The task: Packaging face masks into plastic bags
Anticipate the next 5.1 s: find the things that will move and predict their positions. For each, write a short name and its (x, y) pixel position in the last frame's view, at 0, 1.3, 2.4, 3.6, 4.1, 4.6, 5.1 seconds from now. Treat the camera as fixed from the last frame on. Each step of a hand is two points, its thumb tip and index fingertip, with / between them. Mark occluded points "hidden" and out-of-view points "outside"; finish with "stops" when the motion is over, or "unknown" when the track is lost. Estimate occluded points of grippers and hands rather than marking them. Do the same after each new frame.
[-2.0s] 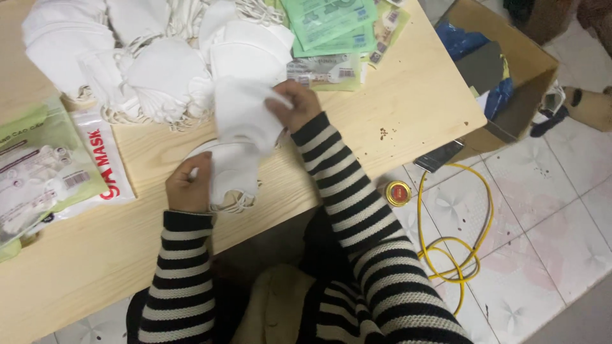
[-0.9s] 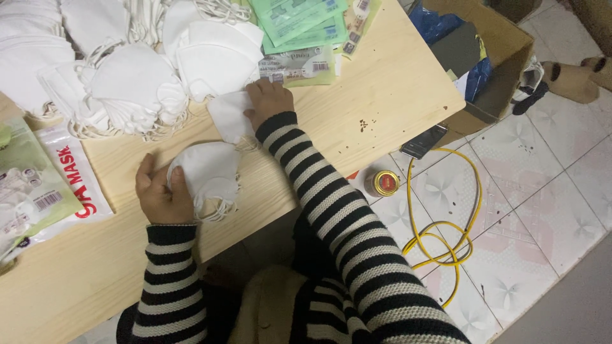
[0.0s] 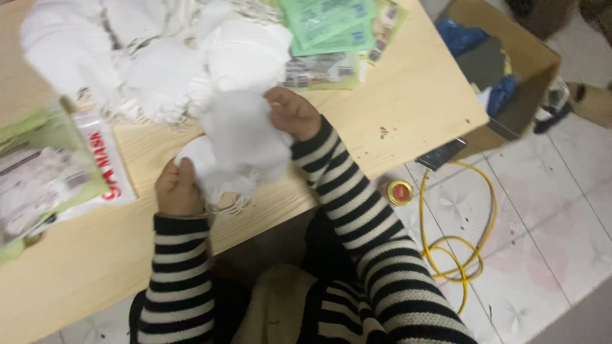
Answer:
stack of white face masks: (210, 172) (221, 175) (230, 172) (225, 179) (226, 171) (147, 156) (179, 163)
small stack of white face masks: hidden (244, 154) (244, 97) (232, 140) (231, 158) (230, 174) (249, 146)
left hand: (184, 161)/(192, 154) (193, 157)/(208, 152) (201, 161)/(210, 155) (203, 166)/(190, 149) (195, 161)/(199, 158) (109, 168)/(107, 156) (142, 164)/(143, 153)
right hand: (267, 115)/(260, 99) (248, 126)/(246, 117) (267, 86)/(271, 75) (254, 117)/(253, 114) (239, 146)/(237, 143) (219, 162)/(225, 125) (250, 133)/(255, 126)

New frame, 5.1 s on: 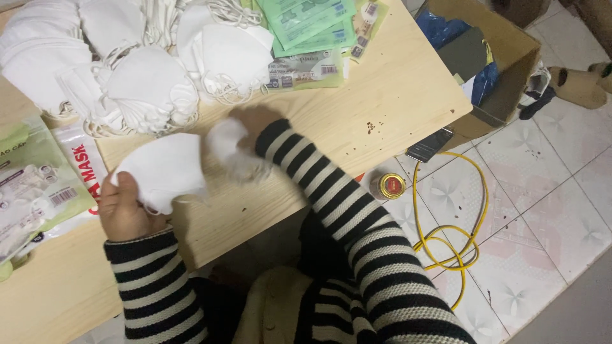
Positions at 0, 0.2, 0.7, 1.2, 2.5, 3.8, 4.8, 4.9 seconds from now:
stack of white face masks: (163, 170) (193, 174) (207, 178) (196, 176) (223, 182) (206, 172) (211, 175) (211, 176)
small stack of white face masks: (234, 148) (246, 118) (242, 125) (245, 112) stops
left hand: (124, 173)/(125, 163) (154, 169)/(161, 163) (171, 170)/(177, 166) (169, 168)/(178, 162) (192, 167)/(204, 163) (174, 164)/(181, 155) (183, 166)/(187, 158) (181, 167)/(185, 158)
right hand: (235, 135)/(239, 128) (251, 117)/(245, 85) (252, 110)/(252, 98) (238, 142)/(236, 127) (216, 159)/(219, 150) (210, 161)/(215, 140) (252, 115)/(256, 87) (255, 110)/(256, 93)

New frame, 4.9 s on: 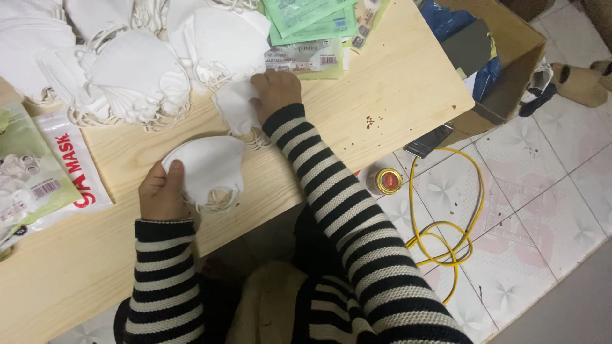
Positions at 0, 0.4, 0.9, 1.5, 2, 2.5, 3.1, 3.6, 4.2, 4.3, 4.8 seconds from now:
right hand: (253, 100)/(254, 82) (249, 92)/(250, 88) (220, 132)/(222, 125) (228, 109)/(228, 98) (246, 110)/(256, 85) (257, 99)/(258, 97) (209, 152)/(212, 150) (208, 158)/(211, 154) (261, 111)/(261, 97) (262, 111)/(260, 101) (245, 118)/(241, 115)

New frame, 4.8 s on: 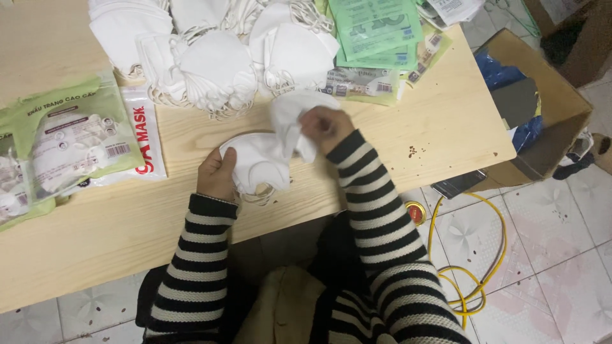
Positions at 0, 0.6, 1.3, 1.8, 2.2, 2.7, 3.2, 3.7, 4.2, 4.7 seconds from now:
left hand: (229, 148)/(235, 142) (239, 151)/(244, 146) (239, 151)/(243, 147) (231, 148)/(236, 146) (241, 150)/(245, 145) (226, 146)/(233, 142) (235, 150)/(238, 146) (239, 154)/(221, 127) (239, 155)/(250, 144) (230, 147)/(237, 146)
right hand: (302, 127)/(299, 124) (268, 155)/(267, 151) (318, 122)/(317, 113) (295, 126)/(290, 117) (285, 141)/(280, 133) (273, 157)/(268, 146) (287, 133)/(283, 128) (313, 120)/(312, 115) (295, 125)/(295, 115) (266, 153)/(266, 149)

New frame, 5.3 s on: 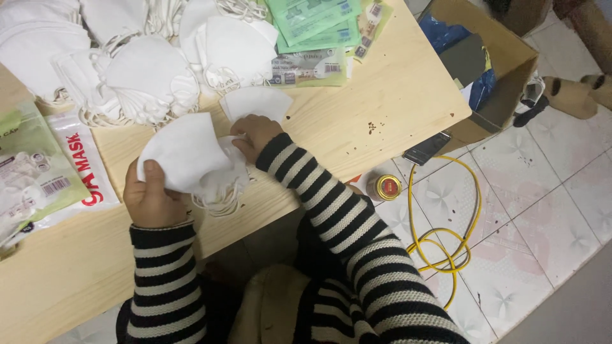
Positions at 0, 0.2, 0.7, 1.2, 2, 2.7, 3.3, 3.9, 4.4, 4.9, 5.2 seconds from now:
stack of white face masks: (182, 153) (180, 153) (143, 160) (161, 157) (182, 166) (220, 159) (215, 160) (89, 172) (147, 155) (194, 156) (187, 154)
small stack of white face masks: (255, 104) (255, 104) (241, 110) (242, 106) (243, 132) hidden hidden (214, 169) (229, 135) (247, 108) (245, 103)
left hand: (149, 159)/(157, 150) (148, 157)/(157, 151) (124, 164)/(131, 149) (127, 172)/(132, 160) (159, 157)/(167, 149) (190, 148)/(201, 138) (171, 145)/(183, 136) (66, 172)/(69, 155) (115, 153)/(117, 134) (165, 150)/(166, 140) (157, 151)/(160, 142)
right hand: (232, 140)/(232, 132) (234, 138)/(234, 130) (257, 94)/(256, 86) (253, 101)/(264, 77) (247, 104)/(245, 116) (224, 132)/(218, 127) (219, 130)/(217, 130) (214, 147)/(220, 114) (240, 130)/(240, 114) (261, 98)/(262, 83) (256, 81)/(257, 79)

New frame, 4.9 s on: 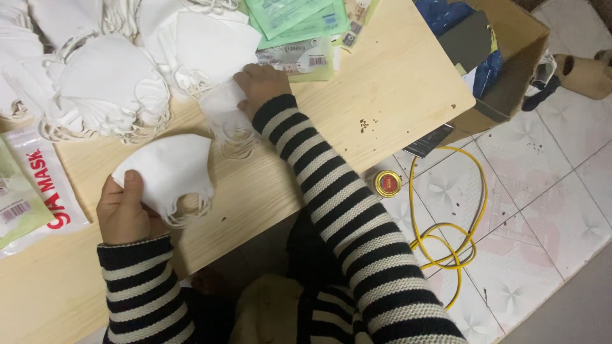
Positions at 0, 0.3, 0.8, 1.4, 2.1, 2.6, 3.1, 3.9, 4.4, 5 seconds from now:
stack of white face masks: (167, 174) (160, 171) (156, 171) (156, 172) (175, 184) (177, 176) (178, 177) (181, 177) (177, 178) (184, 183)
left hand: (132, 171)/(135, 158) (124, 171)/(128, 161) (119, 172)/(124, 162) (120, 173)/(124, 163) (141, 169)/(147, 154) (136, 170)/(148, 165) (137, 172)/(146, 163) (139, 168)/(150, 161) (135, 170)/(144, 159) (140, 166)/(156, 153)
right hand: (243, 101)/(243, 84) (231, 86)/(233, 83) (242, 98)/(239, 87) (236, 82)/(232, 85) (180, 146)/(178, 147) (236, 108)/(246, 82) (242, 106)/(244, 87) (250, 90)/(249, 85) (240, 108)/(243, 98) (185, 153)/(186, 141)

